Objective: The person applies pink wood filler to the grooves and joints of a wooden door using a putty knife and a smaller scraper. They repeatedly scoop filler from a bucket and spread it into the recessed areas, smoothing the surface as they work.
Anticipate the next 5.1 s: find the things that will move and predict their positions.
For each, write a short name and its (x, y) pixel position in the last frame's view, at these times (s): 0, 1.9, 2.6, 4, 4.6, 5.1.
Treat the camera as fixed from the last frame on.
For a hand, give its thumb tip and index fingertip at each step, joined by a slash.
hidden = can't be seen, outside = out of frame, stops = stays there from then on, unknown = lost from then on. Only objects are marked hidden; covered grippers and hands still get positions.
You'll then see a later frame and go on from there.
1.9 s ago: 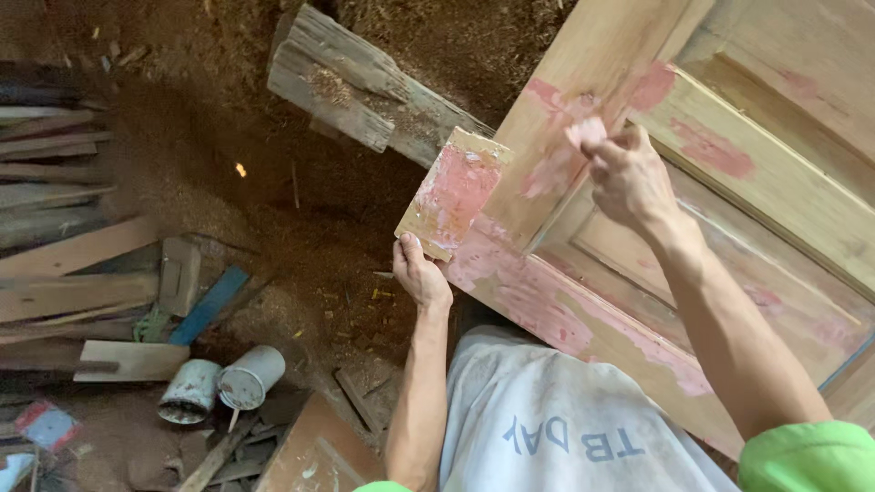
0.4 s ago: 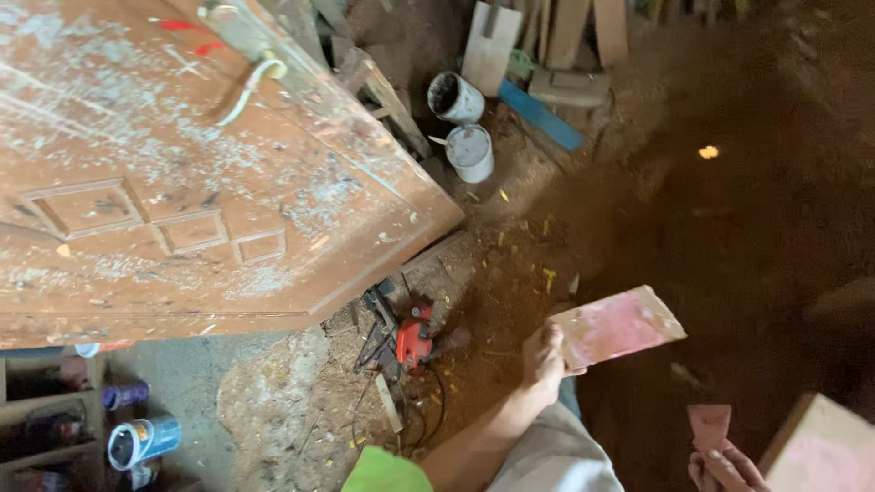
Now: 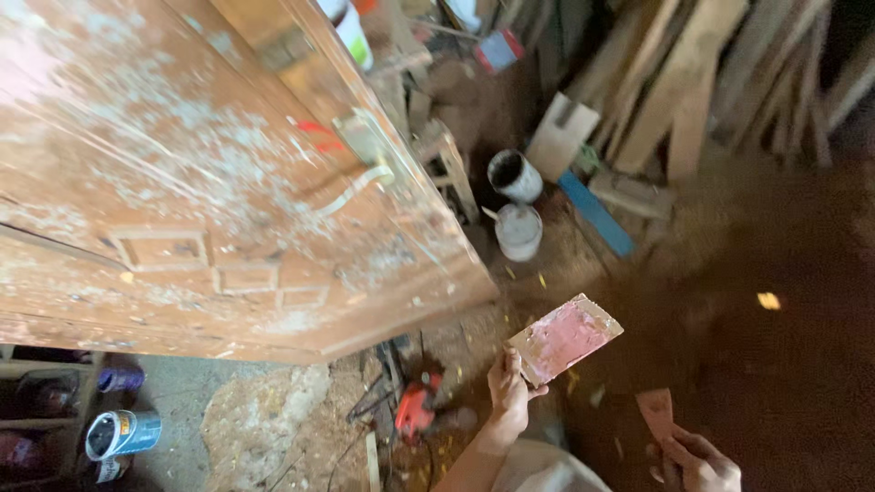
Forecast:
small rectangular mixing board with pink filler: (566, 339) (476, 155) (492, 194) outside outside outside
putty knife with pink-stained blade: (660, 421) hidden hidden outside outside outside
white bucket of pink filler: (347, 30) outside hidden outside outside outside
left hand: (513, 345)/(526, 347) (479, 164)/(479, 166) (525, 211)/(522, 210) outside outside outside
right hand: (672, 431)/(670, 424) (342, 34)/(349, 41) (473, 220)/(468, 222) outside outside outside

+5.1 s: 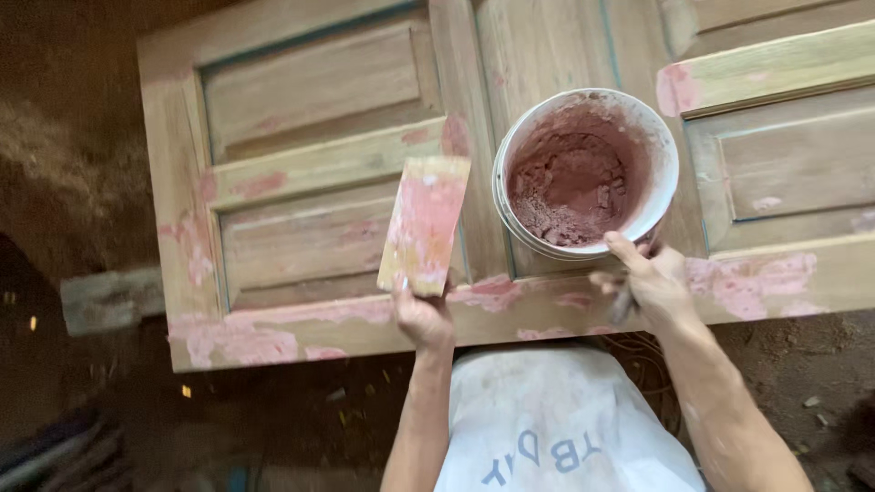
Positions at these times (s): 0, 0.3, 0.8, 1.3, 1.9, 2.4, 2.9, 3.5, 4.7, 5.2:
small rectangular mixing board with pink filler: (424, 225) (489, 118) (504, 107) (503, 101) (503, 107) (507, 114) (495, 119) (507, 153) (455, 171) (289, 311)
putty knife with pink-stained blade: (637, 277) (656, 178) (574, 164) (566, 180) (565, 195) (551, 199) (542, 191) (554, 157) (500, 206) (377, 305)
left hand: (392, 274)/(406, 251) (465, 173)/(491, 184) (486, 161)/(506, 182) (480, 152)/(500, 165) (482, 155)/(503, 170) (481, 162)/(503, 189) (470, 169)/(491, 182) (465, 189)/(492, 198) (429, 216)/(460, 219) (304, 369)/(331, 355)
right hand: (620, 239)/(625, 255) (679, 218)/(657, 168) (585, 188)/(587, 189) (587, 203)/(584, 196) (596, 207)/(579, 193) (565, 209)/(549, 201) (565, 197)/(549, 195) (596, 204)/(586, 166) (530, 244)/(518, 227) (411, 325)/(394, 316)

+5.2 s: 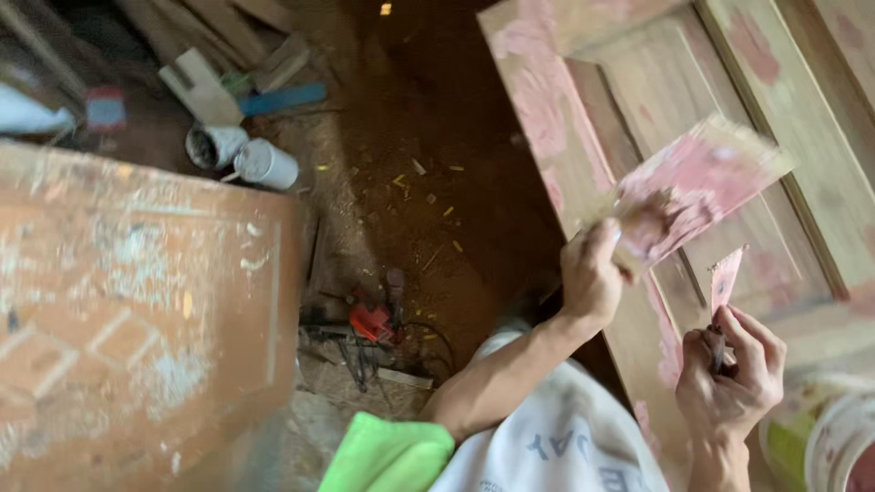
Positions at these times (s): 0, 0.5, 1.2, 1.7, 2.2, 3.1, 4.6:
small rectangular mixing board with pink filler: (694, 189) (408, 118) (263, 122) (229, 139) (262, 181) (275, 200) (198, 64)
putty knife with pink-stained blade: (723, 292) (497, 182) (293, 58) (243, 62) (255, 128) hidden (170, 39)
round whitish can lid: (253, 160) (253, 160) (253, 160) (253, 160) (256, 154) (294, 186) (258, 154)
left hand: (610, 217)/(629, 241) (382, 181)/(406, 178) (262, 146)/(276, 148) (238, 145)/(241, 145) (272, 184)/(276, 187) (283, 198)/(288, 202) (197, 91)/(204, 90)
right hand: (703, 335)/(721, 319) (505, 217)/(503, 198) (297, 62)/(303, 71) (240, 77)/(249, 79) (249, 138)/(255, 137) (267, 160)/(258, 165) (183, 45)/(161, 35)

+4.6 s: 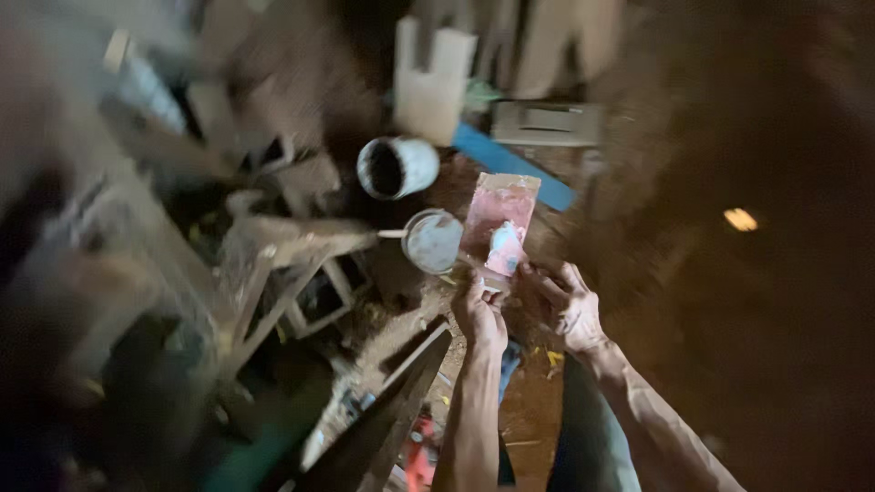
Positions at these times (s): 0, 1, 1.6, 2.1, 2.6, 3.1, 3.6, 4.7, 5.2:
small rectangular mixing board with pink filler: (499, 225) outside outside outside outside outside outside outside outside
putty knife with pink-stained blade: (526, 273) outside outside outside outside outside outside outside outside
left hand: (472, 275)/(479, 269) outside outside outside outside outside outside outside outside
right hand: (538, 297)/(524, 268) outside outside outside outside outside outside outside outside

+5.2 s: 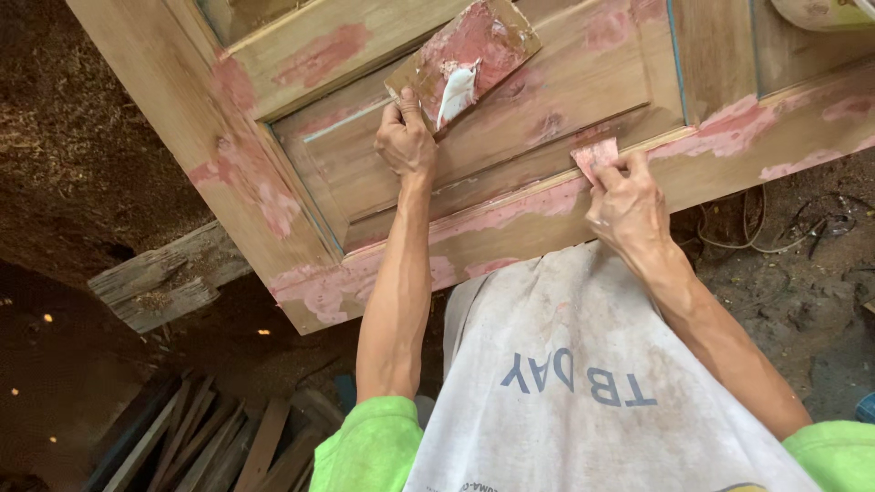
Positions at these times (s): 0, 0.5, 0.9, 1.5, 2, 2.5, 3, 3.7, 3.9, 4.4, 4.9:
small rectangular mixing board with pink filler: (462, 64) (464, 67) (463, 62) (468, 69) (468, 75) (467, 71) (478, 103) (497, 142) (520, 136) (443, 82) (430, 61)
putty knife with pink-stained blade: (597, 161) (601, 151) (577, 148) (523, 168) (515, 178) (590, 149) (522, 161) (577, 191) (575, 192) (567, 170) (526, 182)
left hand: (406, 88)/(415, 105) (408, 88)/(415, 106) (407, 89)/(416, 108) (406, 89)/(419, 113) (406, 88)/(420, 110) (408, 89)/(422, 113) (421, 143)/(442, 139) (443, 206)/(456, 200) (471, 194)/(479, 201) (386, 115)/(394, 117) (392, 89)/(359, 66)
right hand: (599, 184)/(595, 170) (599, 178)/(597, 158) (575, 172)/(572, 161) (518, 188)/(514, 179) (516, 196)/(508, 182) (596, 173)/(587, 155) (534, 191)/(531, 173) (597, 220)/(594, 209) (609, 220)/(592, 207) (577, 196)/(569, 174) (530, 210)/(522, 195)

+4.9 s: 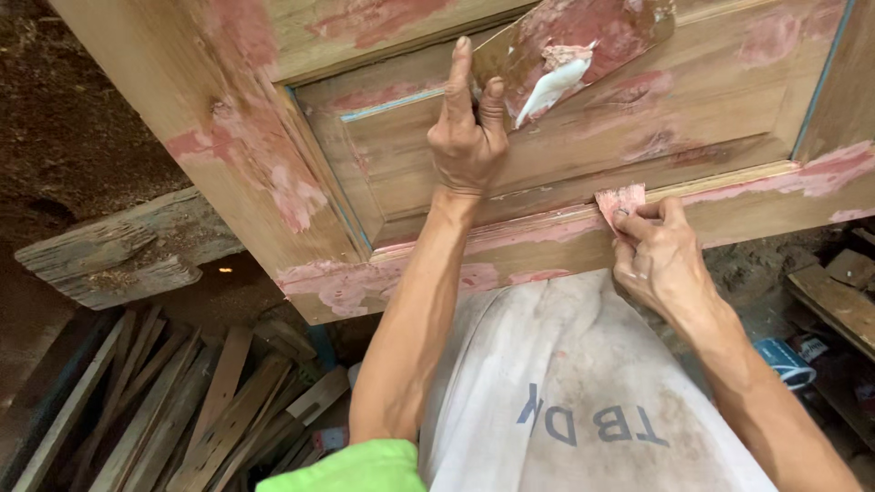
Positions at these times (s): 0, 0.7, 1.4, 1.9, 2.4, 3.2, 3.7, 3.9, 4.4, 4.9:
small rectangular mixing board with pink filler: (567, 55) (573, 55) (576, 64) (578, 61) (585, 63) (586, 76) (588, 84) (588, 81) (583, 87) (586, 75)
putty knife with pink-stained blade: (622, 209) (620, 208) (601, 223) (622, 243) (598, 222) (502, 253) (612, 148) (596, 134) (715, 188) (661, 206)
left hand: (498, 79)/(461, 40) (500, 83)/(461, 48) (501, 84)/(465, 49) (503, 82)/(464, 44) (505, 83)/(468, 47) (507, 87)/(477, 44) (514, 89)/(491, 43) (514, 90)/(491, 43) (514, 92)/(490, 49) (514, 85)/(489, 42)
right hand: (621, 242)/(613, 222) (619, 240)/(610, 220) (591, 239)/(577, 217) (644, 259)/(659, 192) (605, 236)/(652, 187) (514, 254)/(520, 220) (624, 187)/(610, 150) (617, 172)/(598, 141) (724, 222)/(724, 194) (662, 229)/(656, 205)

